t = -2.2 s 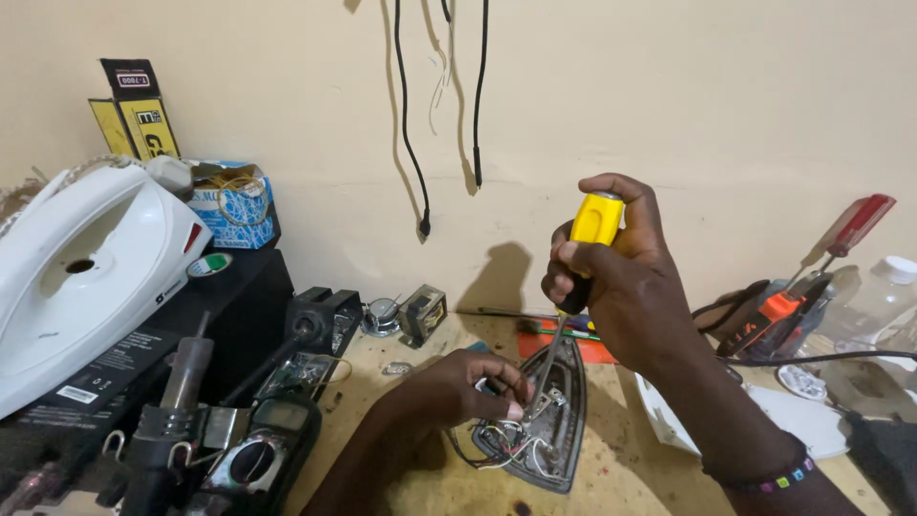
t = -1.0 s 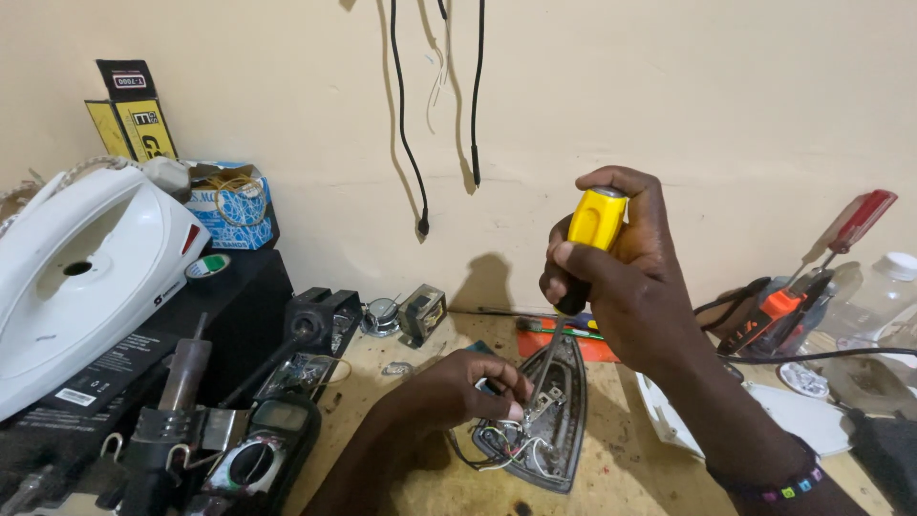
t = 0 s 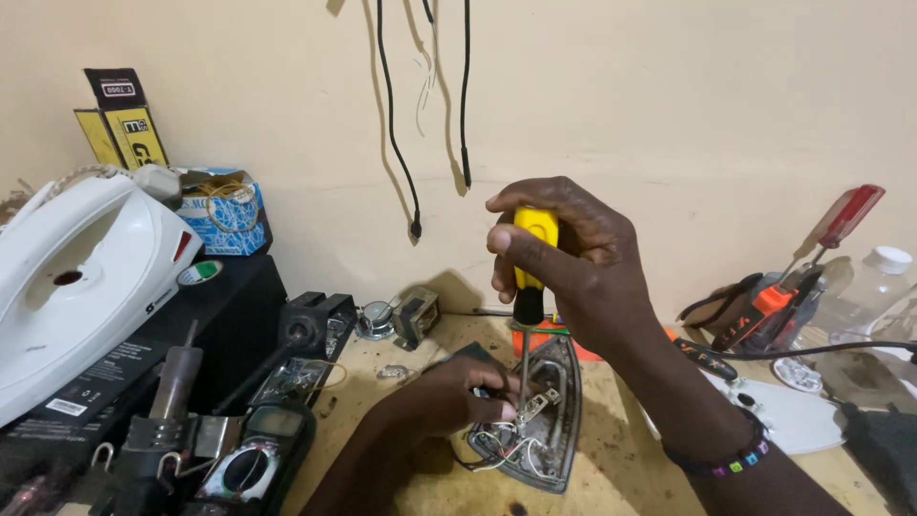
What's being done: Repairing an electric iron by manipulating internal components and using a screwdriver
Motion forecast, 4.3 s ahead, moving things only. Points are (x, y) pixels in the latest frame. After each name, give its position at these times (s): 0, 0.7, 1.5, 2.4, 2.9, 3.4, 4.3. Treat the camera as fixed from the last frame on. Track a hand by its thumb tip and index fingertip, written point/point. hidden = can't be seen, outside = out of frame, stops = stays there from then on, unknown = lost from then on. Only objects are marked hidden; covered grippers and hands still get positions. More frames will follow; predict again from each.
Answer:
yellow and black screwdriver: (529, 301) (528, 301) (548, 302) (555, 286) (536, 274) (522, 272) (540, 272)
grey iron soleplate with thermostat and wires: (537, 416) (537, 414) (536, 415) (540, 406) (541, 389) (541, 388) (552, 388)
left hand: (509, 416)/(529, 405) (507, 416)/(507, 417) (510, 412)/(511, 414) (499, 433)/(535, 386) (492, 339)/(529, 323) (533, 327)/(550, 337) (521, 392)/(544, 363)
right hand: (492, 239)/(496, 216) (478, 227)/(500, 230) (503, 224)/(526, 237) (520, 190)/(541, 208) (512, 206)/(499, 192) (523, 211)/(512, 172) (511, 187)/(530, 193)

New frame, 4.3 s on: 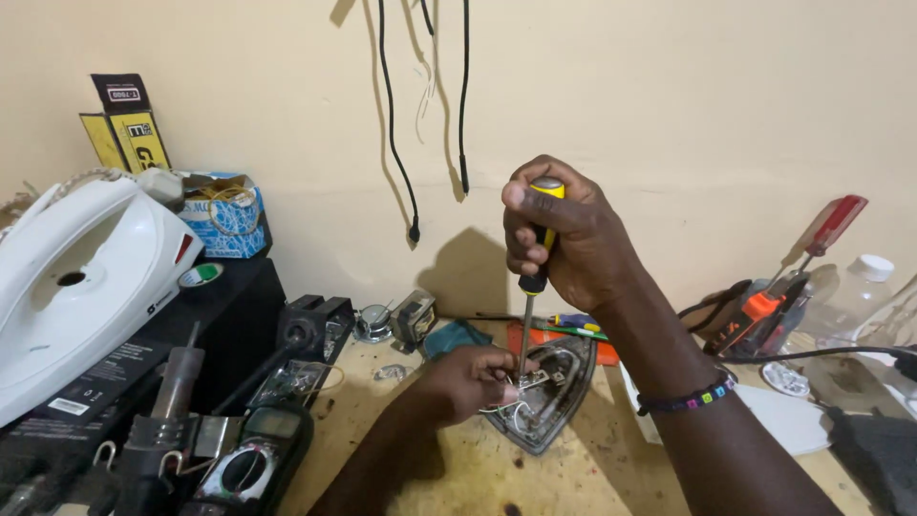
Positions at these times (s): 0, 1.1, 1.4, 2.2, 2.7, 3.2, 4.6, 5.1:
yellow and black screwdriver: (534, 277) (526, 285) (539, 279) (533, 276) (509, 298) (545, 286) (528, 269) (543, 270)
left hand: (515, 396)/(538, 367) (519, 395)/(523, 384) (521, 397)/(515, 387) (522, 395)/(522, 381) (521, 396)/(527, 386) (522, 396)/(519, 382) (526, 379)/(526, 372) (518, 381)/(526, 366)
right hand: (507, 194)/(525, 199) (521, 238)/(497, 203) (495, 208)/(523, 212) (499, 229)/(521, 183) (491, 240)/(462, 232) (512, 218)/(534, 217) (488, 172)/(508, 187) (527, 175)/(547, 192)

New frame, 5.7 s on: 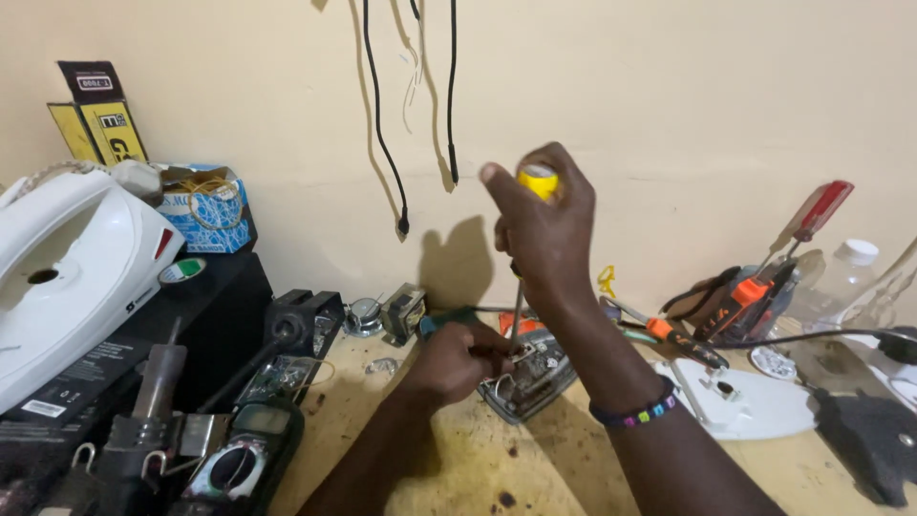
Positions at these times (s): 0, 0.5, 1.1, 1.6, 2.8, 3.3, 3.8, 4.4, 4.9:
yellow and black screwdriver: (523, 262) (529, 257) (537, 257) (524, 258) (521, 255) (521, 255) (513, 252) (509, 245) (517, 254)
right hand: (490, 169)/(510, 184) (496, 166)/(522, 177) (514, 165)/(532, 170) (496, 170)/(514, 168) (496, 144)/(503, 160) (497, 159)/(514, 171) (472, 172)/(480, 173) (471, 184)/(476, 177) (480, 185)/(484, 193)

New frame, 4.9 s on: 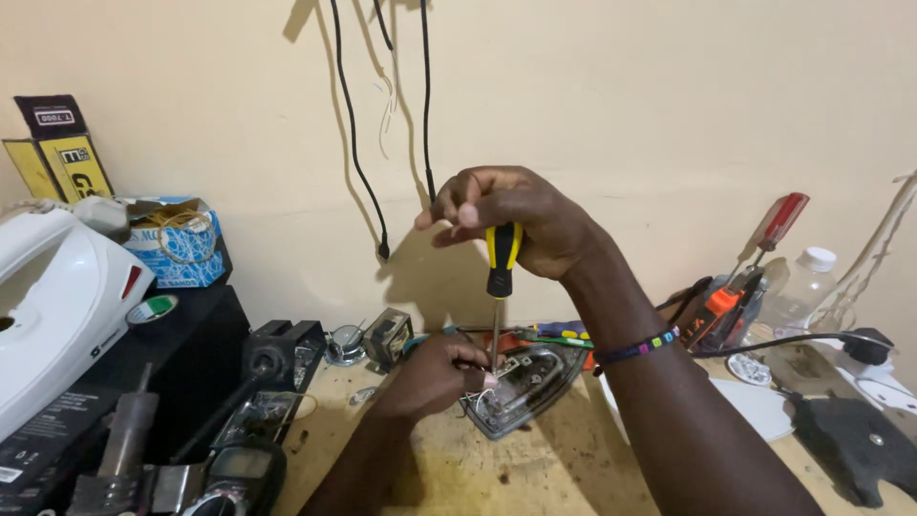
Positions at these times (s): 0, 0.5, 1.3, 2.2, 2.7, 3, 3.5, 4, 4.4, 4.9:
yellow and black screwdriver: (500, 278) (475, 278) (495, 275) (495, 272) (488, 276) (517, 234) (544, 336) (548, 344) (545, 343) (552, 348)
left hand: (488, 386)/(495, 373) (494, 384)/(497, 372) (494, 386)/(486, 384) (496, 382)/(500, 372) (495, 384)/(498, 378) (488, 385)/(507, 359) (508, 406)/(506, 346) (507, 439)/(496, 352) stops
right hand: (460, 211)/(464, 218) (424, 224)/(431, 218) (456, 213)/(435, 213) (456, 210)/(484, 218) (434, 224)/(453, 227) (491, 141)/(509, 159) (544, 350)/(520, 351) (547, 360)/(526, 355) (547, 356)/(523, 354) (562, 367)/(546, 377)

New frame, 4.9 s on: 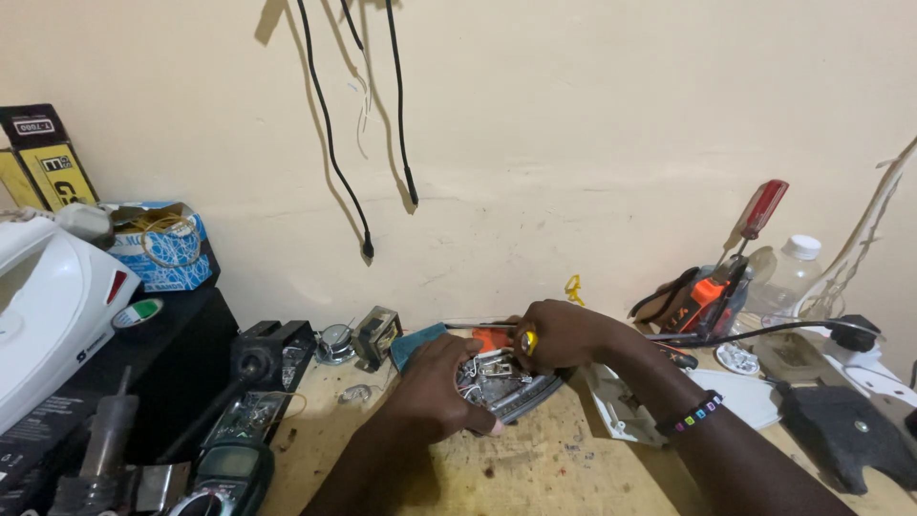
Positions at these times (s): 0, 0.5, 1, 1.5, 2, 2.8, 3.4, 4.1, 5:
yellow and black screwdriver: (539, 341) (540, 343) (558, 265) (506, 269) (491, 273) (478, 274) (479, 271) (475, 280) (472, 273)
left hand: (496, 430)/(479, 345) (495, 430)/(481, 346) (497, 394)/(497, 357) (495, 397)/(492, 364) (492, 394)/(500, 361) (487, 396)/(502, 357) (494, 395)/(499, 362) (498, 401)/(494, 373) (515, 384)/(515, 359)
right hand: (550, 359)/(533, 370) (551, 370)/(530, 370) (485, 234)/(508, 239) (461, 192)/(483, 205) (445, 195)/(470, 206) (428, 189)/(445, 209) (448, 220)/(458, 222) (417, 198)/(443, 201) (416, 239)/(440, 225)

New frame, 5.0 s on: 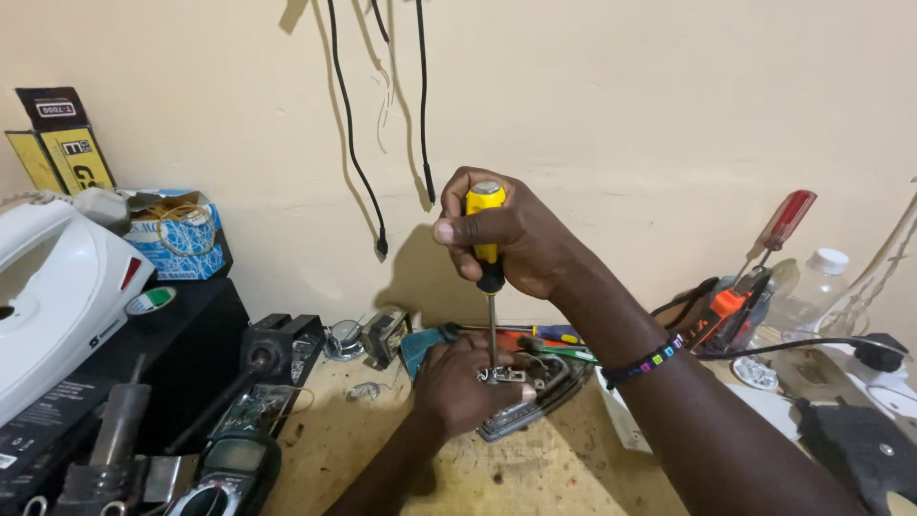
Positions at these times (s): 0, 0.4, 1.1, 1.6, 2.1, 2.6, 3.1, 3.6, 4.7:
yellow and black screwdriver: (490, 274) (485, 279) (490, 277) (486, 278) (492, 284) (538, 296) (541, 389) (539, 392) (534, 385)
grey iron soleplate with thermostat and wires: (526, 393) (522, 391) (522, 390) (521, 389) (525, 393) (517, 410) (510, 415) stops
left hand: (526, 388)/(526, 363) (536, 386)/(528, 375) (534, 390)/(514, 379) (532, 392)/(511, 372) (536, 393)/(512, 370) (514, 417)/(516, 375) (497, 430)/(500, 363) (495, 431)/(500, 363) (498, 436)/(495, 370)
right hand: (434, 236)/(459, 223) (422, 229)/(451, 228) (432, 204)/(468, 214) (426, 207)/(461, 217) (427, 214)/(465, 225) (510, 332)/(508, 325) (526, 425)/(529, 408) (530, 416)/(536, 410) (534, 423)/(532, 400)

